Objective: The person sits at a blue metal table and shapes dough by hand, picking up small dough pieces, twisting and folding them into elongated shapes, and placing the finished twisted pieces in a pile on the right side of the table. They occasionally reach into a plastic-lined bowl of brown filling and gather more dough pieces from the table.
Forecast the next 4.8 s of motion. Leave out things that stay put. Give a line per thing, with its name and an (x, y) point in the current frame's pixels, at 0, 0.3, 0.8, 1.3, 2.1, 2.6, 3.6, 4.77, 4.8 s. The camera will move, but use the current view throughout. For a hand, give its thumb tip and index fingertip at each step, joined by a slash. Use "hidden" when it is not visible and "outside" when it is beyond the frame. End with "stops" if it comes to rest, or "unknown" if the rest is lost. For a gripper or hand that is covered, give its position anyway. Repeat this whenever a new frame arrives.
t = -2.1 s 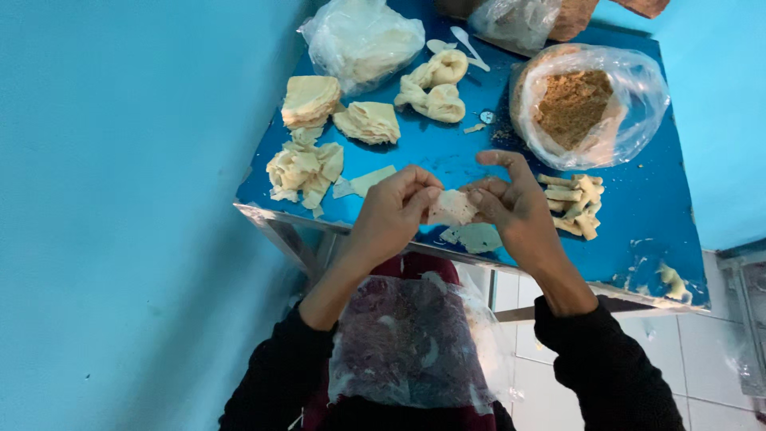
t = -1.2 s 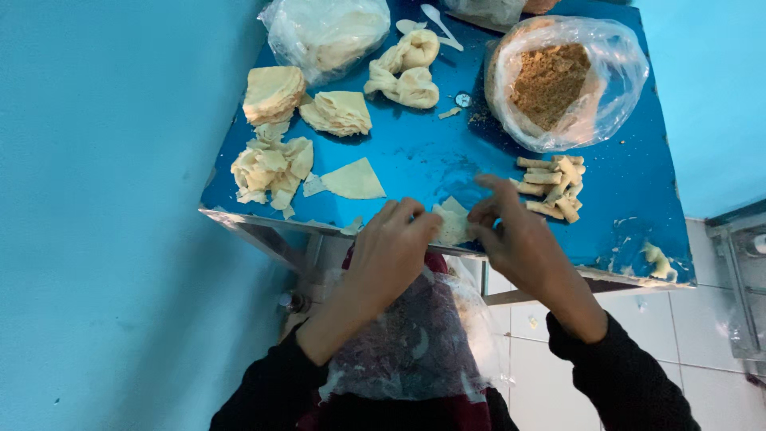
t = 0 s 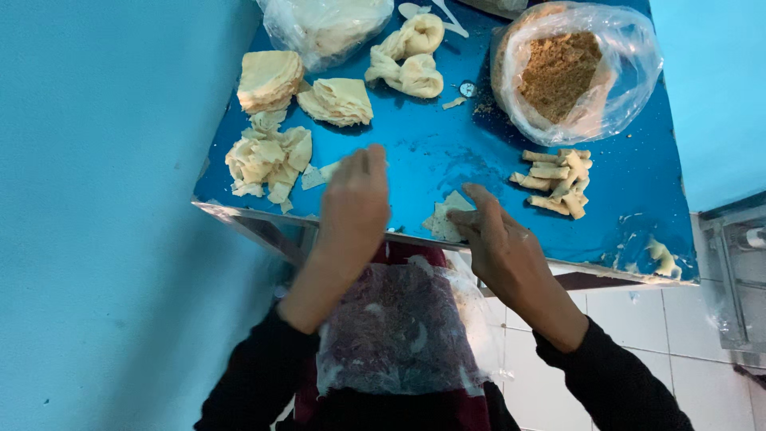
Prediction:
speckled thin dough wrapper: (448, 223) (448, 223) (448, 223) (448, 223) (448, 223) (448, 223) (460, 223) (458, 207) (457, 206)
left hand: (370, 177)/(375, 163) (287, 114)/(298, 105) (422, 203)/(429, 204) (430, 224)/(417, 218) (430, 218)/(425, 220) (429, 221)/(426, 220) (438, 236)/(450, 224) (439, 221)/(446, 223) (440, 223)/(445, 226)
right hand: (462, 228)/(468, 189) (465, 226)/(464, 182) (482, 214)/(484, 173) (536, 80)/(561, 30) (459, 208)/(468, 188) (476, 224)/(470, 198) (493, 231)/(486, 192) (467, 214)/(467, 182) (467, 214)/(469, 185)

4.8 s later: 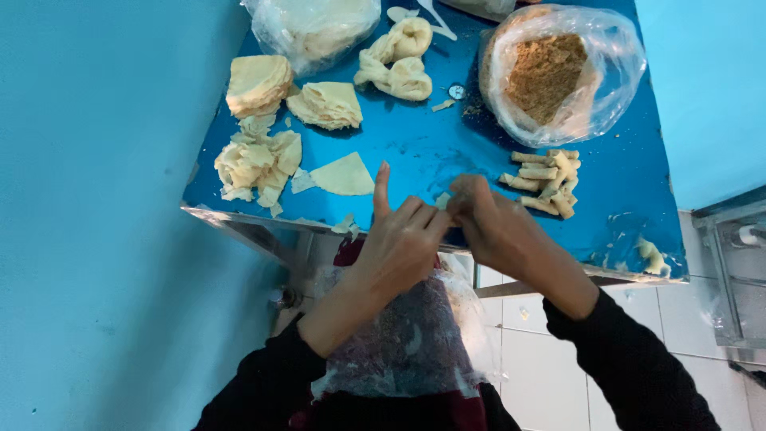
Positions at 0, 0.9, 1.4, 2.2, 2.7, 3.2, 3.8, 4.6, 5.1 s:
torn thin dough wrapper piece: (446, 207) (448, 207) (447, 216) (446, 221) (442, 206) (565, 155) stops
speckled thin dough wrapper: (446, 207) (448, 207) (447, 217) (446, 221) (442, 206) (565, 155) stops
triangular dough wrapper: (345, 176) (345, 176) (345, 176) (345, 176) (345, 176) (363, 168) (435, 196) (449, 202) (450, 209)
triangular dough wrapper: (345, 176) (345, 176) (345, 176) (345, 176) (345, 176) (363, 168) (437, 195) (450, 201) (451, 208)
left hand: (432, 224)/(437, 227) (427, 221)/(433, 218) (434, 212)/(431, 210) (427, 246)/(423, 234) (339, 181)/(329, 170) (346, 169)/(340, 168) (422, 199)/(422, 180) (445, 208)/(448, 194) (443, 209)/(448, 194)
right hand: (458, 215)/(459, 186) (462, 223)/(463, 194) (464, 217)/(458, 173) (471, 238)/(468, 217) (449, 222)/(453, 178) (573, 182)/(585, 149) (459, 198)/(486, 154) (466, 220)/(487, 178) (464, 219)/(494, 174)

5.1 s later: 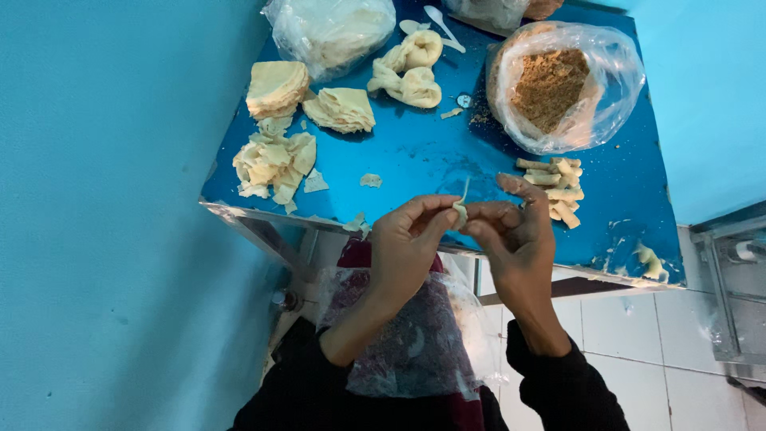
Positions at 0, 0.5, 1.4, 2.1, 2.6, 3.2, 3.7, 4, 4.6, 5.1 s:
triangular dough wrapper: (460, 212) (456, 216) (358, 179) stops
left hand: (451, 213)/(457, 199) (443, 213)/(450, 196) (428, 230)/(438, 208) (457, 253)/(454, 230) (442, 257)/(456, 230) (449, 253)/(457, 229) (443, 244)/(441, 228) (440, 231)/(428, 219) (439, 228)/(427, 224) (449, 225)/(438, 221)
right hand: (471, 223)/(501, 180) (478, 217)/(500, 181) (514, 202)/(509, 165) (527, 218)/(482, 186) (506, 220)/(471, 194) (576, 153)/(557, 133) (515, 85)/(537, 38) (533, 102)/(562, 69) (480, 231)/(475, 212) (500, 232)/(499, 207)

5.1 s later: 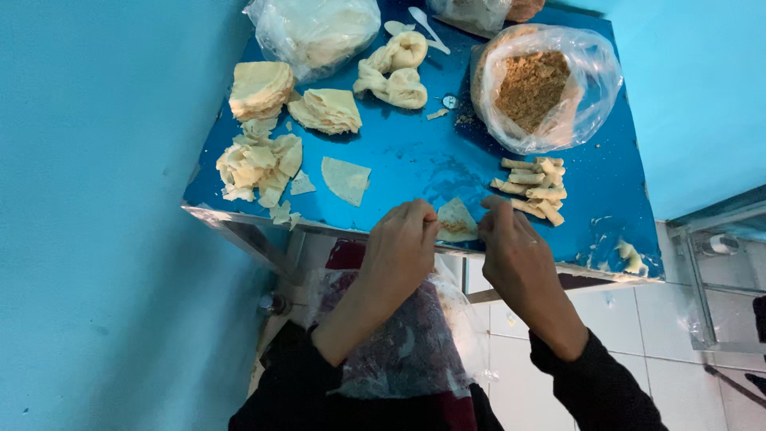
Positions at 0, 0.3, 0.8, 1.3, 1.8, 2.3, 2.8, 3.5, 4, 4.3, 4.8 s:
triangular dough wrapper: (456, 221) (458, 222) (458, 221) (457, 210) (456, 209) (462, 211) (455, 220) (529, 194) (544, 195) stops
triangular dough wrapper: (345, 180) (345, 180) (345, 180) (345, 180) (345, 180) (345, 180) (345, 180) (353, 181) (447, 200) (458, 223) (467, 230)
left hand: (437, 224)/(426, 221) (440, 228)/(438, 225) (438, 242)/(446, 225) (441, 222)/(442, 219) (436, 233)/(441, 225) (439, 216)/(443, 207) (429, 245)/(433, 233) (330, 169)/(336, 167) (446, 196)/(434, 182) (444, 233)/(441, 194) (449, 227)/(443, 227)
right hand: (487, 231)/(485, 205) (489, 235)/(489, 196) (486, 228)/(486, 187) (458, 230)/(467, 189) (465, 233)/(468, 200) (463, 222)/(468, 183) (470, 227)/(479, 192) (511, 203)/(541, 177) (570, 212)/(590, 184) (653, 278)/(632, 248) (509, 255)/(534, 220)

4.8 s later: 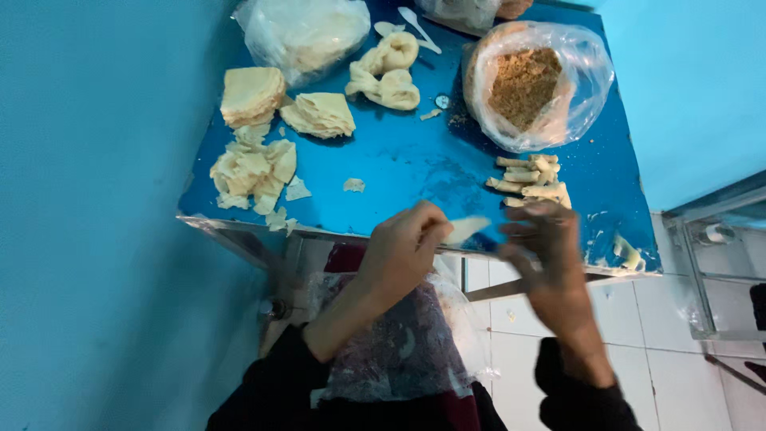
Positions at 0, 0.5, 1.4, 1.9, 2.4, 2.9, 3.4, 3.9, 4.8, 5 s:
triangular dough wrapper: (463, 229) (416, 199) (424, 172) (436, 216) stops
left hand: (445, 226)/(439, 226) (406, 215)/(408, 207) (420, 179)/(417, 167) (438, 255)/(435, 229) (431, 251)/(434, 230) (430, 251)/(433, 234) (413, 236)/(401, 223) (411, 230)/(401, 226) (421, 236)/(426, 222) (420, 241)/(430, 228)
right hand: (506, 252)/(530, 217) (443, 200)/(475, 143) (474, 210)/(507, 157) (496, 215)/(459, 195) (482, 214)/(447, 194) (529, 89)/(524, 70) (510, 82)/(532, 50) (427, 225)/(431, 214) (473, 224)/(466, 188) (459, 224)/(457, 193)

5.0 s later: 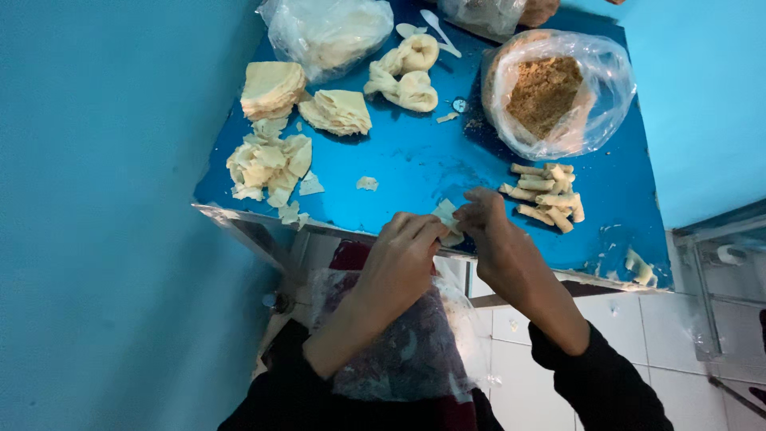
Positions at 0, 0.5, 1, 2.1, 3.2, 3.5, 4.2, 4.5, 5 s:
stack of dough wrappers with ragged edges: (336, 111) (336, 111) (336, 111) (336, 111) (336, 111) (336, 111) (352, 121) (385, 167) (438, 202)
left hand: (431, 246)/(442, 233) (435, 223)/(437, 220) (432, 226)/(436, 217) (423, 232)/(432, 221) (280, 161)/(271, 132) (279, 117)/(252, 83) (337, 113)/(350, 110) (347, 153)/(375, 143) (381, 189)/(420, 167)
right hand: (471, 231)/(471, 199) (453, 225)/(450, 185) (462, 228)/(457, 193) (463, 225)/(458, 183) (573, 190)/(586, 160) (411, 150)/(408, 110) (387, 140)/(395, 82) (406, 179)/(420, 121) (454, 204)/(492, 148)

